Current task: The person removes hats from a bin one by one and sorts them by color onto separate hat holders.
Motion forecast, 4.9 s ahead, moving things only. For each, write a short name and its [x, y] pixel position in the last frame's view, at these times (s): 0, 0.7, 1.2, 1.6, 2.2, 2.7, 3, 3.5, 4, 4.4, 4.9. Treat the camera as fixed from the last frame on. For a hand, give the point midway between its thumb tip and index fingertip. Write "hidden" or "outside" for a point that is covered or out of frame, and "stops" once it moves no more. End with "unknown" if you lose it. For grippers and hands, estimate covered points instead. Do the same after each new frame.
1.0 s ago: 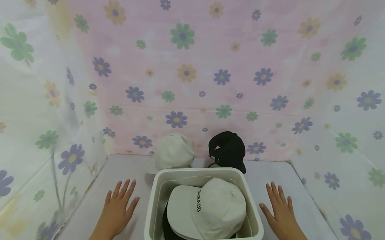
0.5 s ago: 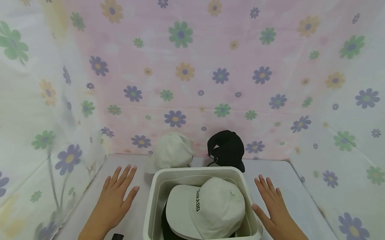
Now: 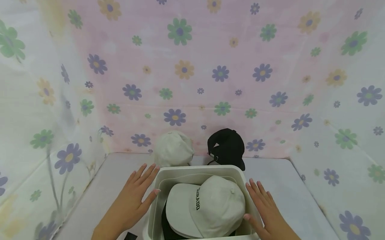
left hand: [156, 178] [194, 174] [211, 172] [227, 180] [232, 191] [231, 191] [233, 187] [235, 196] [233, 194] [230, 190] [224, 179]
right hand: [240, 198] [229, 209] [234, 210] stops

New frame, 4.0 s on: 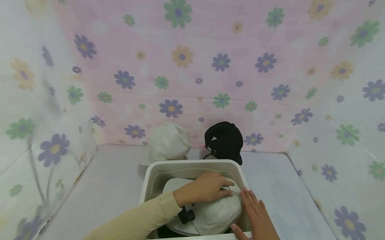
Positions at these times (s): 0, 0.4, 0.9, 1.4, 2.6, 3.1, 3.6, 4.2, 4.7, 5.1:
white baseball cap with black lettering: [209, 209] [209, 206] [210, 200] [206, 190] [166, 127] [168, 139] [170, 134] [169, 143] [168, 145] [164, 144]
left hand: [231, 191] [228, 186] [222, 176] [207, 159] [161, 103] [166, 120] [164, 115] [170, 123] [168, 127] [152, 126]

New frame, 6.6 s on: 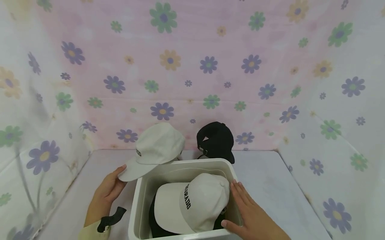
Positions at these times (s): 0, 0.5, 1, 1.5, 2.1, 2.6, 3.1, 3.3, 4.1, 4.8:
left hand: [123, 164] [123, 163] [123, 155] [124, 146] [127, 152] [129, 151] [131, 156] [130, 153] [133, 159] [138, 167]
right hand: [221, 200] [184, 163] [174, 135] [177, 129] [171, 132] [167, 132] [168, 139] [168, 137] [170, 143] [173, 144]

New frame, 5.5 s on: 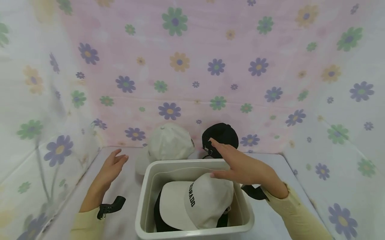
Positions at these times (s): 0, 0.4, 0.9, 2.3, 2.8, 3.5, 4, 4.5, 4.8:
left hand: [122, 152] [148, 131] [209, 153] [219, 192] [218, 192] [225, 190] [224, 193] [223, 175] [221, 168]
right hand: [206, 155] [223, 188] [222, 199] [225, 202] stops

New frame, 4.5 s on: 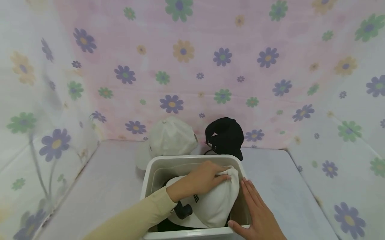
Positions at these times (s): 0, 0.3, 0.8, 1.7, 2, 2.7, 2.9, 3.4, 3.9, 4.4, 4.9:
white baseball cap with black lettering: [209, 201] [210, 197] [210, 204] [207, 206] [206, 204] [200, 188] [191, 162] [155, 107] [171, 129] [172, 137] [171, 137]
left hand: [228, 173] [226, 166] [233, 180] [223, 187] [218, 184] [197, 160] [183, 136] [151, 82] [173, 110] [176, 115] [175, 118]

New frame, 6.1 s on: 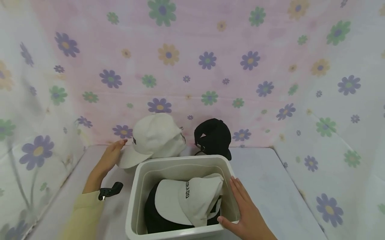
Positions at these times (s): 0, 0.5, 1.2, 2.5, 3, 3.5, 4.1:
right hand: [219, 197] [219, 196] [186, 165] [173, 127] [172, 123] [170, 121] [174, 131]

